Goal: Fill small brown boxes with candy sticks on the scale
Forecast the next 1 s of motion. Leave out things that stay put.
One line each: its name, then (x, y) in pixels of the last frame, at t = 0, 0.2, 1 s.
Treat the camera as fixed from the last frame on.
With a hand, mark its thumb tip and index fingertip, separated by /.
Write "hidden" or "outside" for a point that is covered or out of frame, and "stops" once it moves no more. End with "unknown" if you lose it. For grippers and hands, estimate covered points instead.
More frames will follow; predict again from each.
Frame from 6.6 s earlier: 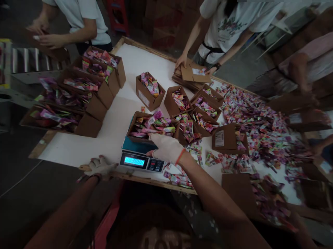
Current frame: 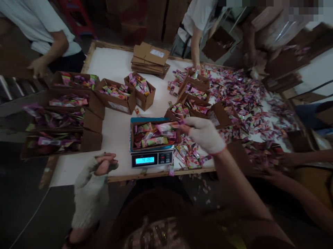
left hand: (109, 157)/(110, 160) (107, 151)/(108, 154) (134, 142)/(128, 136)

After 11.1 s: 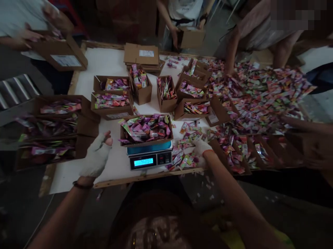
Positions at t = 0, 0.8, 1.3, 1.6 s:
small bunch of candy sticks: (194, 140) (185, 124) hidden hidden
left hand: (111, 138)/(108, 133) (121, 137)/(127, 137) (141, 119)/(143, 108) (119, 132)/(121, 124)
right hand: (195, 150)/(191, 144) (180, 125)/(179, 127) (172, 134)/(160, 135) (160, 130)/(155, 132)

